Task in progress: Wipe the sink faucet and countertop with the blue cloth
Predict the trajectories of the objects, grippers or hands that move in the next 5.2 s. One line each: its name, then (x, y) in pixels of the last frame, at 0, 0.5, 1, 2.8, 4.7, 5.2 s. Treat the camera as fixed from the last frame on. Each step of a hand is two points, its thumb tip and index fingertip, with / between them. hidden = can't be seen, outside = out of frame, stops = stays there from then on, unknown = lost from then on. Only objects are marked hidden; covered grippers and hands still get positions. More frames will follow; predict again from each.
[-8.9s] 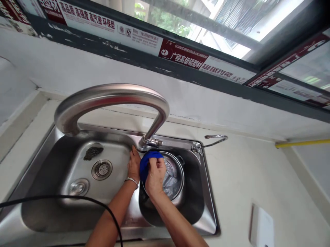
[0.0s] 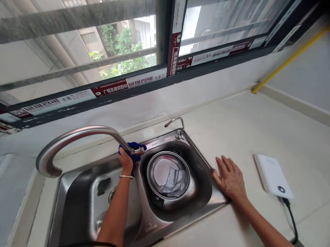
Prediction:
blue cloth: (134, 150) (132, 156) (129, 169) (127, 154) hidden (127, 169)
left hand: (119, 150)/(126, 151) (123, 149)/(126, 154) (131, 176)/(137, 178) (120, 154)/(128, 160) unknown

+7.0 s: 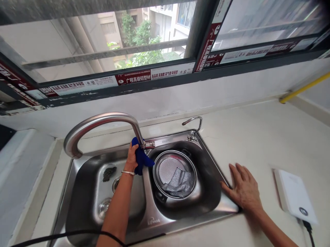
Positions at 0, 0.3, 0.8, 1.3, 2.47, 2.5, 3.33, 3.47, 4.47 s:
left hand: (139, 144)/(138, 140) (138, 145)/(137, 142) (141, 140)/(141, 140) (138, 145)/(138, 142) (139, 147)/(138, 147) (139, 147)/(138, 147) (138, 146)/(139, 146) (138, 145)/(139, 145) (131, 153)/(137, 147)

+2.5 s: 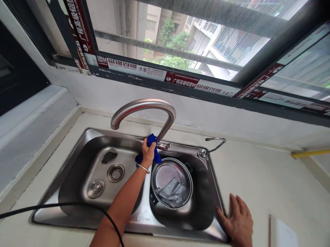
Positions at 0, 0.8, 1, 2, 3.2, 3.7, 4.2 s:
left hand: (154, 142)/(153, 142) (154, 141)/(153, 141) (154, 140)/(153, 141) (145, 145)/(150, 141) (157, 143)/(153, 140) (155, 134)/(154, 137) (155, 134)/(156, 135)

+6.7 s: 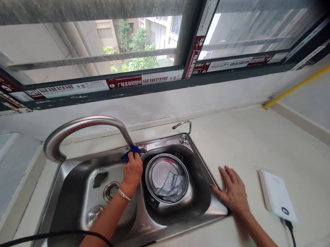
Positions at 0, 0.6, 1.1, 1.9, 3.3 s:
blue cloth: (133, 152) (133, 152) (131, 177) (133, 173) (132, 167)
left hand: (137, 159)/(137, 156) (133, 159)/(136, 157) (122, 167)/(124, 167) (139, 168)/(142, 166) (140, 177)/(143, 172)

